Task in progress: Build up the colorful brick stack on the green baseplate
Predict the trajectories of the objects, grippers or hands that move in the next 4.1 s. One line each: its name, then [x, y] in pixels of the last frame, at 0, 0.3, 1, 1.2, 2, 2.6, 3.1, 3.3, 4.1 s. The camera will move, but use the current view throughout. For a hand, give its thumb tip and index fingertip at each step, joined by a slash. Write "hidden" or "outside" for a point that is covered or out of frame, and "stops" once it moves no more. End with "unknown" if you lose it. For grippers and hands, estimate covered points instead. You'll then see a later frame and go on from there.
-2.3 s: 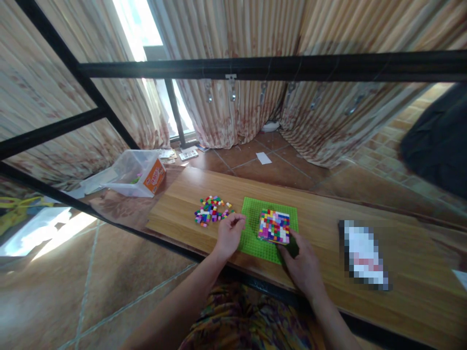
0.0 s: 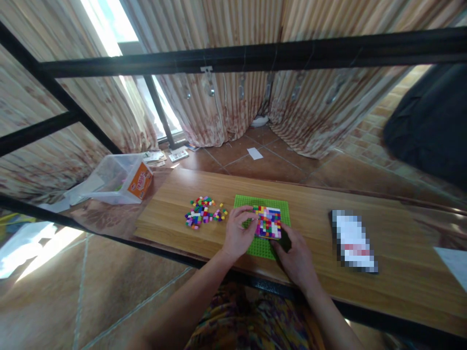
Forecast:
left hand: [255, 220]/[259, 220] [256, 220]/[257, 219] [254, 220]/[251, 215] [227, 211]/[229, 203] [224, 208]/[226, 212] [227, 216]/[231, 220] [224, 216]/[229, 217] [223, 213]/[227, 214] [227, 212]/[228, 214]

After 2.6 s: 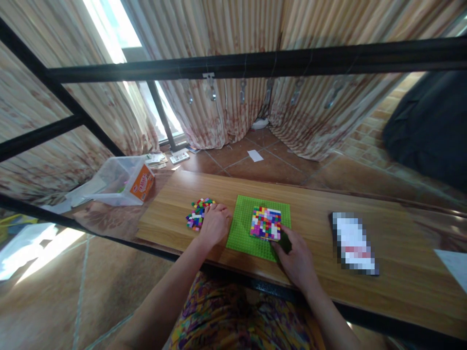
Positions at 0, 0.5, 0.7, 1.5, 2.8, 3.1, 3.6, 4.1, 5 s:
small dark green brick: hidden hidden hidden hidden [226, 214] [226, 214] [226, 214] [226, 214] [264, 218]
left hand: [228, 218]/[231, 222] [225, 218]/[229, 219] [224, 215]/[228, 216] [228, 214]/[229, 216] [258, 221]/[260, 220] [257, 221]/[258, 220] [257, 221]/[257, 219] [225, 217]/[229, 214] [260, 223]/[267, 221]

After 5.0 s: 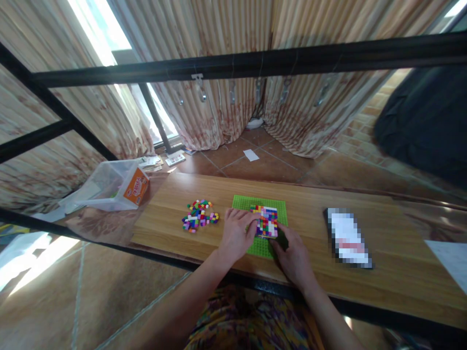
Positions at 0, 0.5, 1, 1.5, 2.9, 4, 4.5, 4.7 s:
left hand: [256, 222]/[262, 220] [259, 220]/[265, 219] [257, 220]/[262, 221] [255, 222]/[258, 216] [218, 219]/[221, 216] [229, 217]/[234, 217] [272, 220]/[274, 222] [271, 218]/[273, 220]

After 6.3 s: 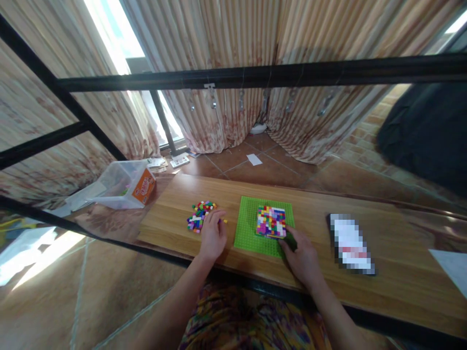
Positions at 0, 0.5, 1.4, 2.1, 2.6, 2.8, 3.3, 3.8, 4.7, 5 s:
small yellow brick: [225, 221] [238, 220] [261, 219] [263, 219] [262, 220] hidden hidden hidden hidden hidden
left hand: [221, 223]/[227, 215] [225, 222]/[229, 225] [260, 222]/[260, 225] [264, 221]/[258, 217] [264, 222]/[258, 219] [245, 220]/[245, 217] [214, 210]/[217, 204] [216, 206]/[218, 208] [233, 215]/[238, 215] [226, 214]/[231, 215]

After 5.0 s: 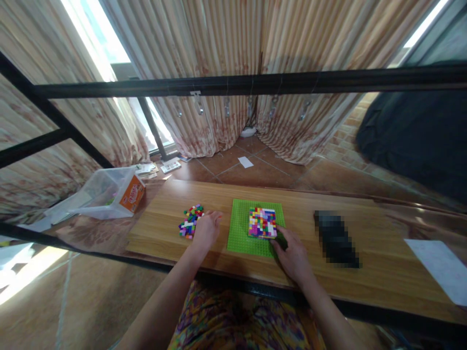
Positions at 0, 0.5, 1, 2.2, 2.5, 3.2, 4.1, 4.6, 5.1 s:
small orange brick: hidden hidden [224, 221] [247, 226] [252, 223] [256, 222] [256, 222] hidden hidden
left hand: [218, 218]/[223, 218] [209, 220]/[214, 223] [222, 222]/[226, 225] [245, 229]/[248, 225] [251, 226]/[255, 227] [256, 222]/[256, 226] [255, 225]/[253, 224] [234, 223]/[237, 220] [211, 218]/[212, 220]

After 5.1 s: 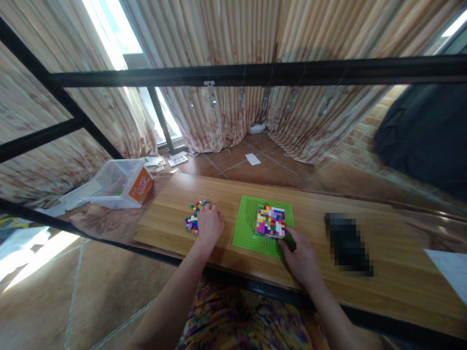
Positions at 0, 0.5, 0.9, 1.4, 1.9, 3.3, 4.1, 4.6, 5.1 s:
small red brick: hidden [242, 215] [263, 219] [267, 214] [267, 214] [265, 215] hidden hidden hidden
left hand: [217, 213]/[218, 215] [242, 217]/[246, 219] [260, 221]/[266, 221] [265, 221]/[267, 223] [266, 220]/[268, 224] [263, 217]/[260, 210] [213, 223]/[221, 219] [220, 221]/[223, 223] [251, 222]/[257, 225]

